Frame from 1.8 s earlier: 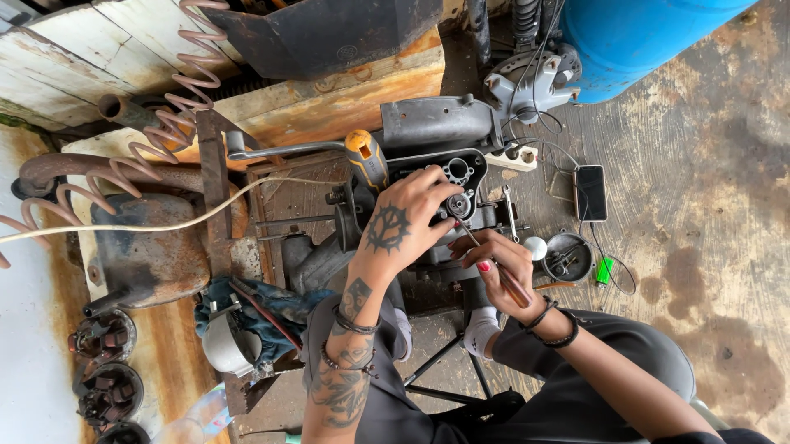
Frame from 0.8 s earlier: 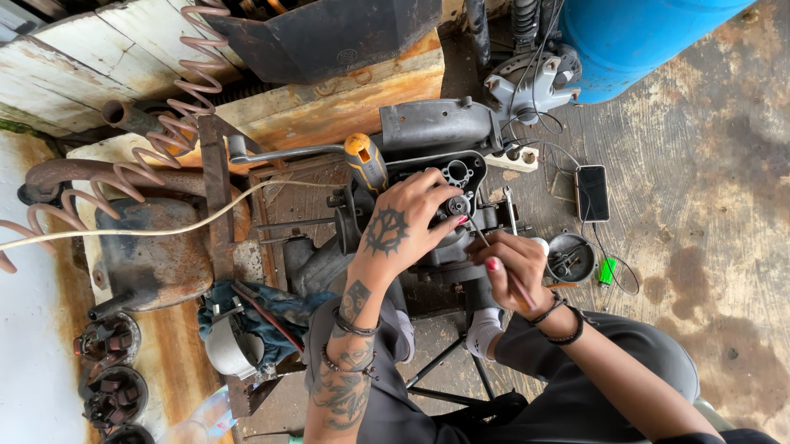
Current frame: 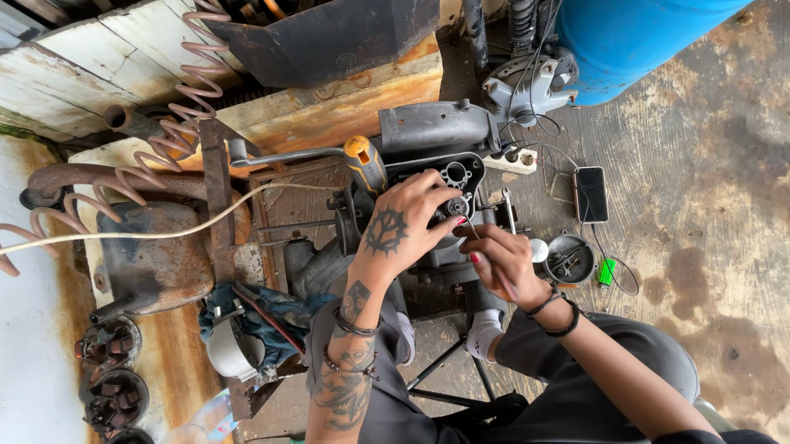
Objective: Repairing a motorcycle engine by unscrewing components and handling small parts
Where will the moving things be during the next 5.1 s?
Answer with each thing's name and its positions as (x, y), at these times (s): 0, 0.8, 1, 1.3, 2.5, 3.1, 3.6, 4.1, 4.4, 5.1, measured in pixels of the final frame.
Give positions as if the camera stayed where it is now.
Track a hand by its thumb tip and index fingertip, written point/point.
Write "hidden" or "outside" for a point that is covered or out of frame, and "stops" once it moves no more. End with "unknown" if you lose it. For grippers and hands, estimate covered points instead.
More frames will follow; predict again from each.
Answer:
screwdriver with translucent amber handle: (494, 265) (535, 257) (556, 264) (635, 258) (524, 210) (564, 201) (544, 205) (525, 201) (513, 199) (513, 201)
small round metal engine part: (457, 208) (457, 206) (472, 198) (484, 202) (448, 206) (509, 209) (496, 222) (483, 223) (473, 224) (465, 217)
left hand: (455, 216)/(457, 195) (471, 208)/(476, 181) (485, 210)/(494, 173) (478, 214)/(504, 180) (455, 230)/(434, 188) (510, 215)/(504, 207) (491, 227)/(491, 216) (475, 220)/(477, 209) (465, 227)/(463, 218) (453, 213)/(448, 220)
right hand: (472, 253)/(462, 255) (517, 248)/(500, 230) (543, 256)/(512, 246) (650, 253)/(635, 209) (497, 183)/(492, 178) (537, 196)/(538, 200) (521, 205)/(526, 206) (500, 213)/(511, 206) (493, 207)/(495, 204) (486, 209)/(491, 204)

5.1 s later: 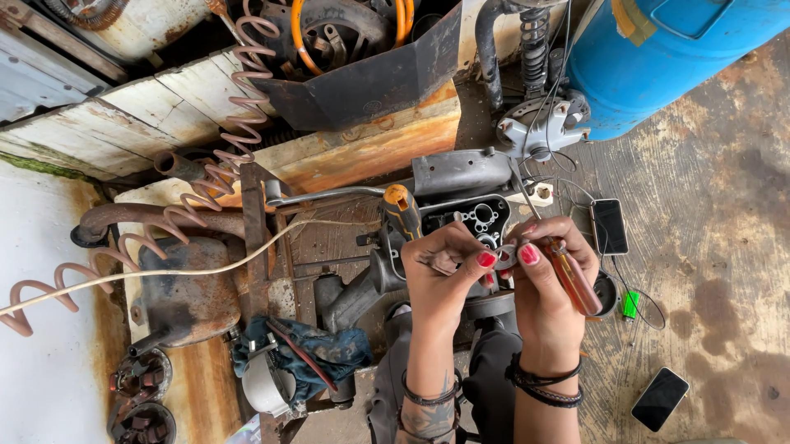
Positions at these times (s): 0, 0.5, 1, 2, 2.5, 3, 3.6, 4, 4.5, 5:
screwdriver with translucent amber handle: (552, 243) (556, 245) (559, 245) (561, 246) (560, 248) (562, 248) (570, 249) (575, 253) (570, 253) (568, 253)
right hand: (528, 250)/(530, 245) (528, 245)/(537, 244) (530, 242)/(540, 243) (531, 241)/(542, 244) (528, 245)/(539, 247) (531, 244)/(541, 244) (542, 239)/(553, 242) (533, 239)/(548, 247) (529, 239)/(544, 245) (527, 239)/(542, 245)

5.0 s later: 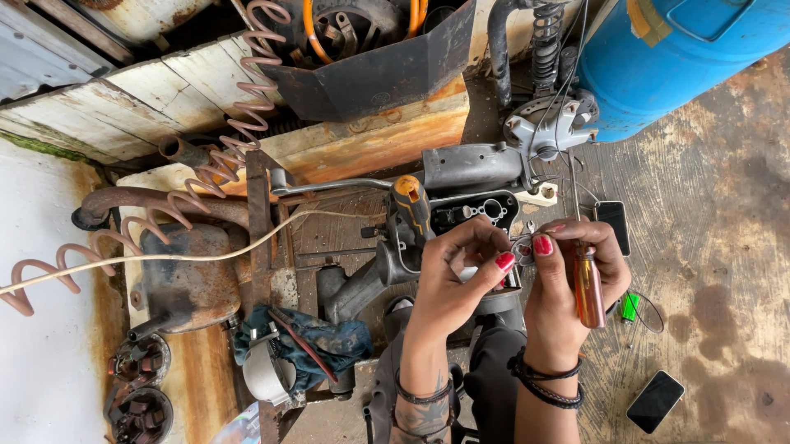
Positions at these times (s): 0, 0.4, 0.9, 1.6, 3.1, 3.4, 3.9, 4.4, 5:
screwdriver with translucent amber handle: (581, 250) (574, 248) (564, 251) (560, 250) (559, 249) (567, 246) (571, 241) (569, 240) (561, 245)
small round metal engine part: (523, 250) (516, 247) (507, 246) (514, 253) (516, 252) (521, 254) (526, 251) (512, 239) (512, 244)
left hand: (515, 255)/(512, 252) (502, 242)/(504, 237) (493, 238)/(496, 245) (500, 252)/(500, 254) (505, 251)/(503, 256) (510, 258)/(508, 257) (516, 254)/(512, 251) (498, 242)/(496, 238) (505, 246)/(501, 235)
right hand: (540, 235)/(555, 242) (541, 238)/(549, 241) (519, 247)/(535, 237) (530, 256)/(537, 243) (532, 255)/(535, 245) (542, 252)/(545, 235) (546, 251)/(553, 232) (548, 241)/(549, 232) (529, 243)/(535, 242)

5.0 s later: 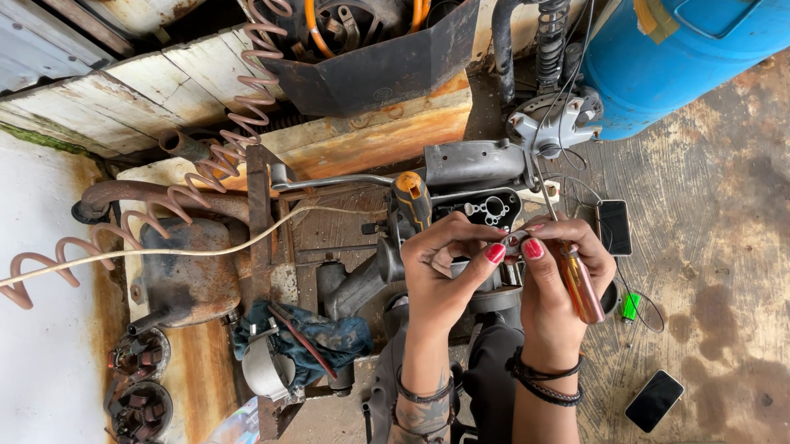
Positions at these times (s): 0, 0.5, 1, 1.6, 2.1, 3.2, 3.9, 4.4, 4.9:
screwdriver with translucent amber handle: (564, 244) (564, 245) (562, 245) (559, 244) (553, 247) (542, 247) (527, 251) (555, 238) (550, 244)
small round metal engine part: (515, 243) (514, 245) (512, 246) (514, 247) (511, 249) (507, 250) (506, 256) (522, 241) (514, 242)
left hand: (509, 244)/(504, 233) (509, 246)/(506, 242) (504, 244)/(511, 231) (503, 245)/(512, 234) (501, 244)/(518, 238) (501, 239)/(494, 249) (502, 246)/(496, 250) (513, 243)/(511, 241) (509, 242)/(507, 244)
right hand: (532, 242)/(538, 241) (531, 241)/(536, 241) (529, 239)/(534, 240) (533, 243)/(535, 242) (529, 250)/(528, 251) (515, 253)/(514, 253) (516, 259)/(507, 264) (543, 241)/(534, 245) (532, 243)/(526, 249)

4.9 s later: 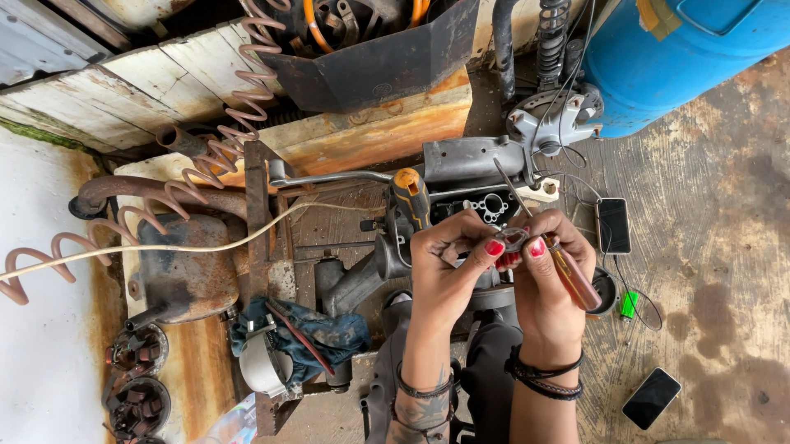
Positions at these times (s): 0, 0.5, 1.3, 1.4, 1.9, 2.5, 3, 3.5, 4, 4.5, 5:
small round metal engine part: (512, 239) (496, 238) (510, 239) (510, 238) (509, 240) (518, 233) (499, 229) (503, 226) (517, 229) (523, 244) (522, 245)
left hand: (507, 239)/(506, 241) (477, 228)/(480, 240) (497, 237)/(495, 237) (497, 234)/(498, 235) (494, 235)/(493, 236) (504, 235)/(503, 215) (494, 227)/(489, 215) (495, 227)/(494, 216) (509, 235)/(507, 225) (514, 250)/(506, 244) (513, 252)/(509, 246)
right hand: (531, 241)/(524, 247) (507, 242)/(508, 251) (523, 244)/(519, 250) (524, 246)/(520, 251) (520, 248)/(516, 252) (528, 245)/(524, 249) (506, 235)/(510, 242) (511, 232)/(515, 238) (527, 229)/(530, 231) (534, 253)/(527, 256) (533, 255)/(528, 260)

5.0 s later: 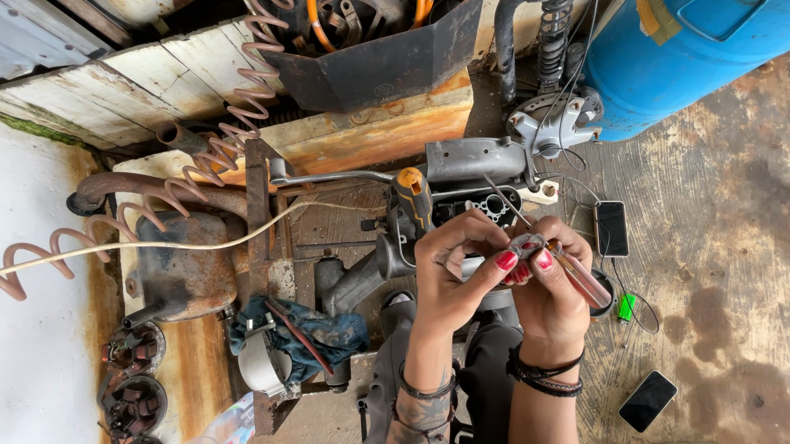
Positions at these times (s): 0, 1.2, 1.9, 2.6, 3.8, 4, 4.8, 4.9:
screwdriver with translucent amber handle: (551, 248) (548, 247) (553, 242) (571, 238) (568, 243) (570, 244) stops
right hand: (537, 256)/(531, 261) (529, 248)/(523, 251) (543, 246)/(528, 245) (555, 239)/(546, 238) (544, 234)/(542, 251) (540, 234)/(540, 250) (553, 230)/(546, 248) (553, 230)/(546, 248)

